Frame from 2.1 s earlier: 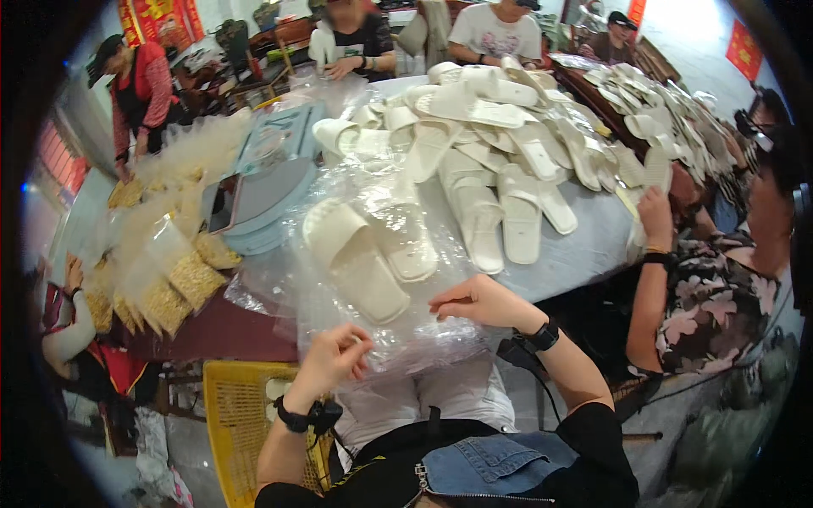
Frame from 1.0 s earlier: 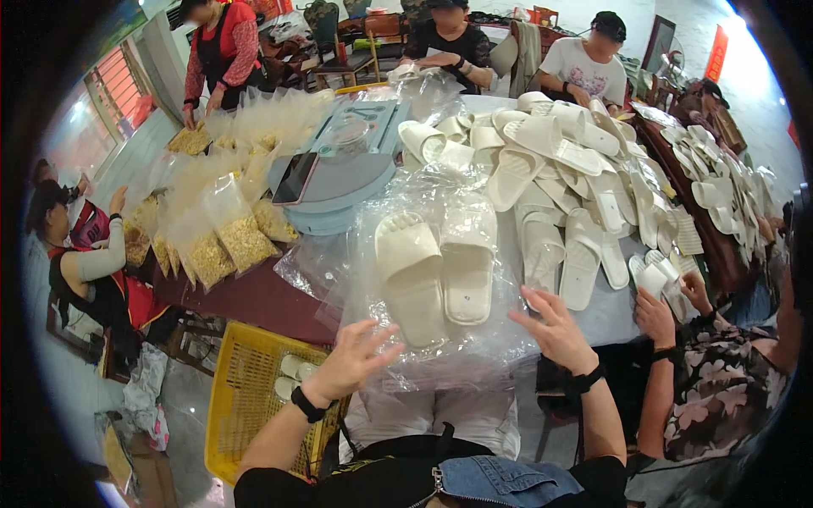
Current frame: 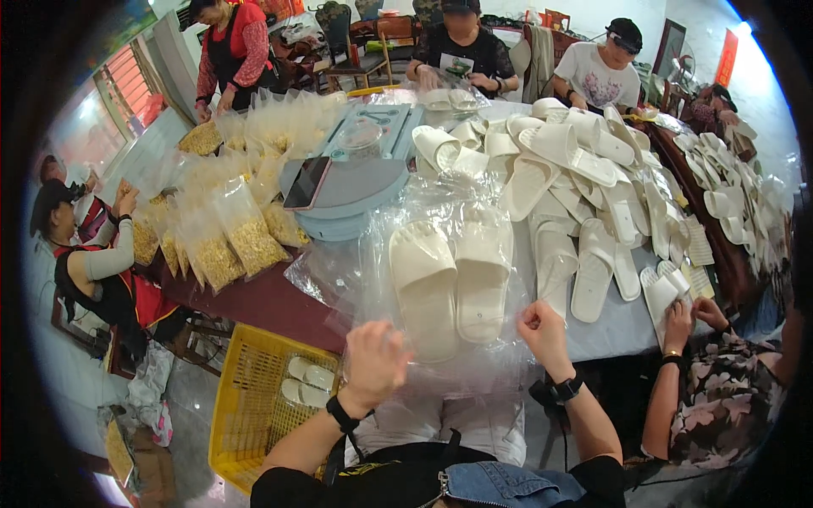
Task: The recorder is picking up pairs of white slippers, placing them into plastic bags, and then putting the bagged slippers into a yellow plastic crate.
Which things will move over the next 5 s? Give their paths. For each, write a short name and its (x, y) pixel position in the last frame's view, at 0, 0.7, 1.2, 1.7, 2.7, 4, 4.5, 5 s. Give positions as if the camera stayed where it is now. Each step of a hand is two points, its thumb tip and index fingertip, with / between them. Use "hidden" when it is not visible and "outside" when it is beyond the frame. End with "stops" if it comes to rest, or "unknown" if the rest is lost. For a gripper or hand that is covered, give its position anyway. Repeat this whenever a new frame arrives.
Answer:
pair of white slippers in a clear bag: (451, 282) (453, 272) (429, 280) (273, 311) (334, 389) (340, 413) (336, 416) (310, 364)
left hand: (406, 353)/(402, 330) (415, 336)/(422, 303) (443, 341)/(442, 299) (230, 340)/(239, 322) (327, 403)/(327, 398) (364, 400)/(361, 393) (363, 418)/(360, 413) (319, 373)/(323, 370)
right hand: (521, 321)/(532, 320) (520, 314)/(526, 312) (510, 329)/(508, 307) (493, 288)/(487, 269) (532, 281)/(526, 277) (544, 288)/(540, 289) (537, 290)/(533, 291) (497, 308)/(483, 296)

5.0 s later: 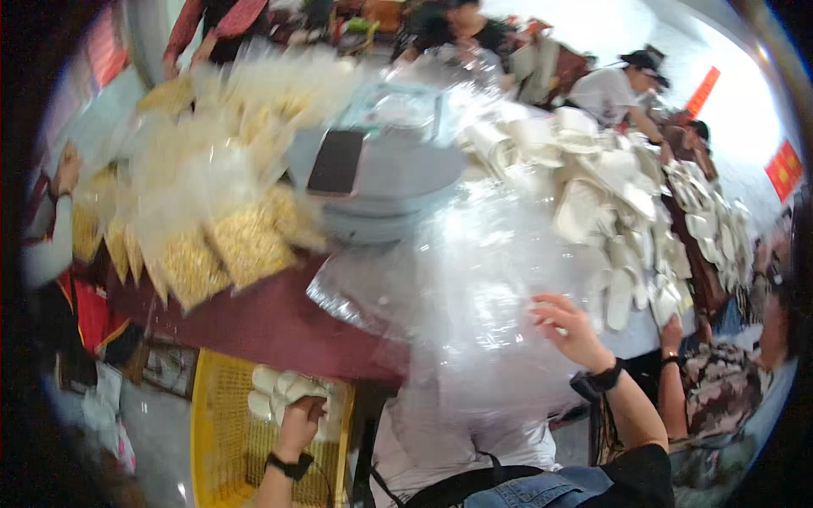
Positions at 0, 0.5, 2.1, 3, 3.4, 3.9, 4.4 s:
left hand: (318, 405)/(322, 401) (448, 404)/(471, 385) (449, 376)/(457, 354) (466, 377)/(472, 343) (447, 370)/(460, 342) (438, 378)/(449, 347) (444, 382)/(456, 349)
right hand: (545, 325)/(533, 313) (594, 259)/(598, 235) (617, 351)/(625, 329) unknown

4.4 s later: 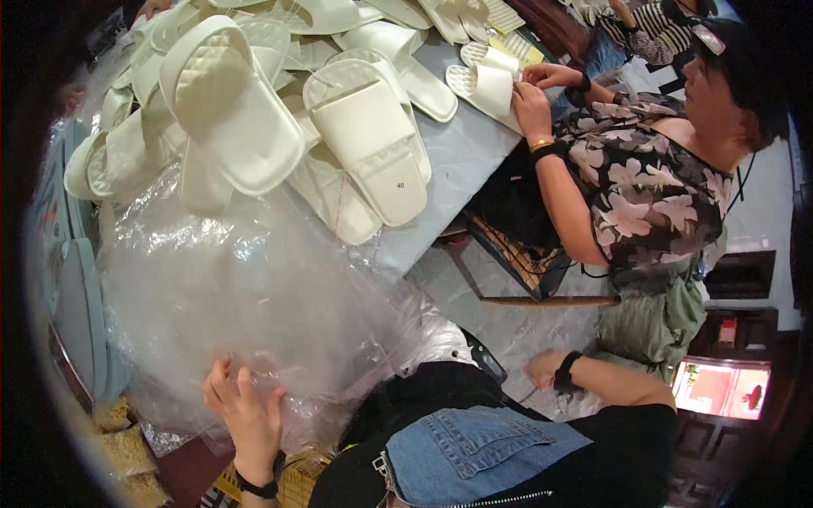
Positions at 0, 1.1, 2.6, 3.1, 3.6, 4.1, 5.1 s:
white slipper: (368, 140) (359, 121) (324, 179) (377, 202) (360, 245) (342, 251) (344, 256)
white slipper: (232, 104) (232, 104) (232, 104) (232, 104) (232, 104) (232, 104) (358, 102)
white slipper: hidden hidden (469, 247) (469, 247) (469, 247) (440, 212) (450, 160)
left hand: (274, 394)/(248, 373) (275, 378)/(252, 365) (324, 361)/(303, 323) (305, 374)/(283, 340) (363, 345)/(360, 301) (352, 292)/(323, 248) (355, 299)/(325, 260)
right hand: (542, 385)/(539, 382) (346, 174)/(333, 155) (349, 175)/(342, 167) (420, 192)/(399, 186) (399, 214)/(366, 217) (418, 171)/(410, 128) (419, 138)/(385, 93)

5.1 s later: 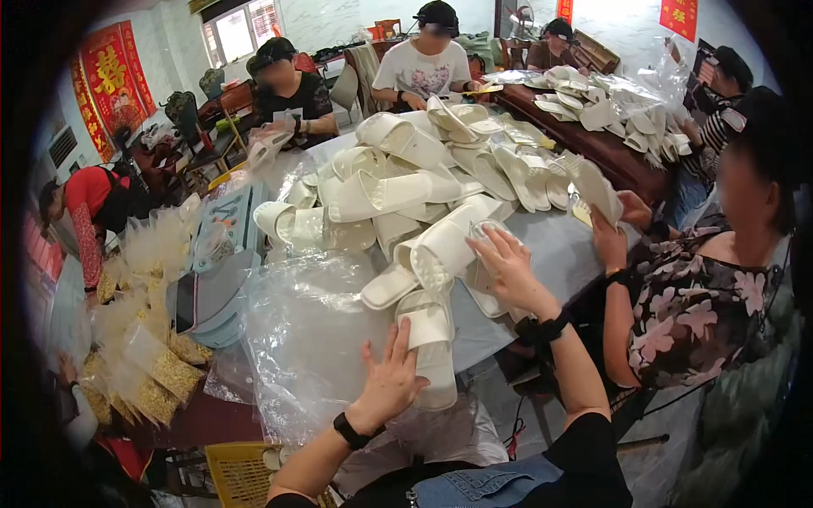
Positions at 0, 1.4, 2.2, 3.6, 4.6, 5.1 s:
white slipper: (428, 349) (408, 346) (382, 333) (396, 325) (375, 327) (396, 330)
white slipper: (426, 315) (426, 315) (426, 315) (426, 315) (399, 321) (441, 318)
white slipper: (450, 241) (454, 296) (428, 284) (477, 280) stops
white slipper: (489, 277) (497, 288) (476, 337) hidden hidden hidden
left hand: (424, 382)/(412, 344) (413, 374)/(390, 341) (392, 357)/(367, 330) (384, 358)/(396, 327) (382, 345)/(392, 315) (379, 343)/(379, 316)
right hand: (500, 277)/(475, 241) (480, 308)/(504, 260) (471, 275)/(460, 257) (500, 229)/(500, 197) (429, 313)/(433, 292) (478, 312)/(477, 306)

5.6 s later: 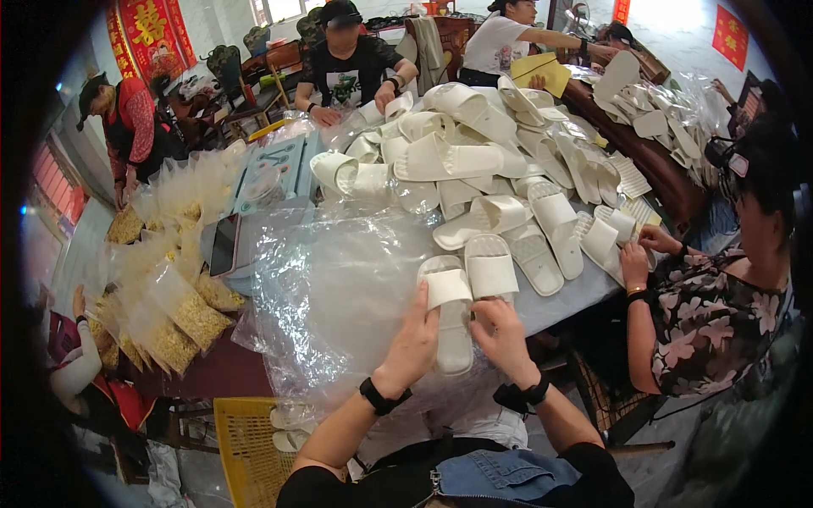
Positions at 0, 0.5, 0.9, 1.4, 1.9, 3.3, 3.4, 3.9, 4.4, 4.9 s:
white slipper: (447, 311) (462, 315) (532, 309) (545, 315) (531, 351) (392, 293) (394, 289) (363, 263) (373, 293) (366, 286)
white slipper: (492, 279) (495, 270) (554, 261) (558, 264) (550, 292) (424, 265) (425, 260) (395, 244) (402, 259) (403, 258)
clear plastic bag: (346, 305) (347, 324) (364, 314) (368, 318) (366, 322) (369, 334) (372, 331) (375, 312) (387, 305) (378, 311)
left hand: (431, 329)/(440, 299) (355, 406)/(350, 350) (419, 363)/(385, 304) (412, 369)/(398, 335) (362, 314)/(368, 316) (443, 388)/(454, 369) (445, 399)/(454, 381) (376, 418)/(377, 383) (405, 347)/(387, 311) (380, 350)/(385, 356)
right hand: (472, 324)/(476, 310) (483, 310)/(477, 296) (550, 320)/(543, 304) (564, 321)/(556, 315) (550, 356)/(541, 333) (423, 296)/(417, 289) (419, 293)/(412, 283) (389, 280)/(387, 271) (399, 286)/(391, 277) (405, 292)/(387, 274)

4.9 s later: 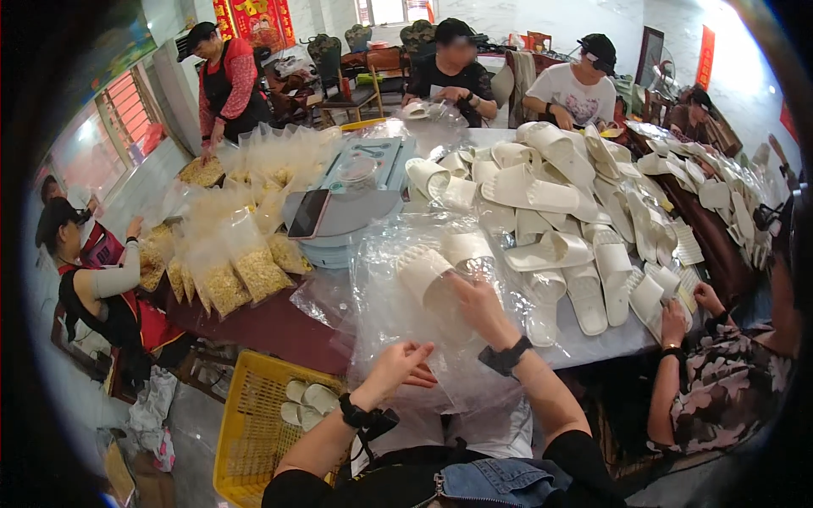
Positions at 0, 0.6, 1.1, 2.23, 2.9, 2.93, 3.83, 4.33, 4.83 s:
white slipper: (429, 286) (434, 293) (427, 292) (409, 279) (405, 297) (400, 298) (234, 420) (294, 461) (291, 459)
white slipper: (474, 264) (473, 274) (471, 282) (457, 274) (446, 297) (444, 301) (262, 404) (307, 441) (303, 444)
clear plastic bag: (438, 307) (451, 308) (448, 308) (433, 283) (425, 294) (422, 297) (243, 419) (297, 456) (296, 451)
left hand: (428, 345)/(428, 354) (447, 349)/(448, 354) (414, 352)/(410, 344) (371, 306)/(370, 299) (416, 333)/(433, 327) (415, 334)/(431, 328) (262, 433)/(256, 425) (304, 459)/(310, 458) (291, 454)/(297, 460)
right hand: (463, 299)/(452, 279) (582, 299)/(573, 288) (525, 334)/(525, 288) (515, 301)/(504, 289) (478, 342)/(471, 332) (478, 345)/(470, 331) (513, 322)/(500, 300) (524, 314)/(518, 294) (526, 317)/(514, 298)

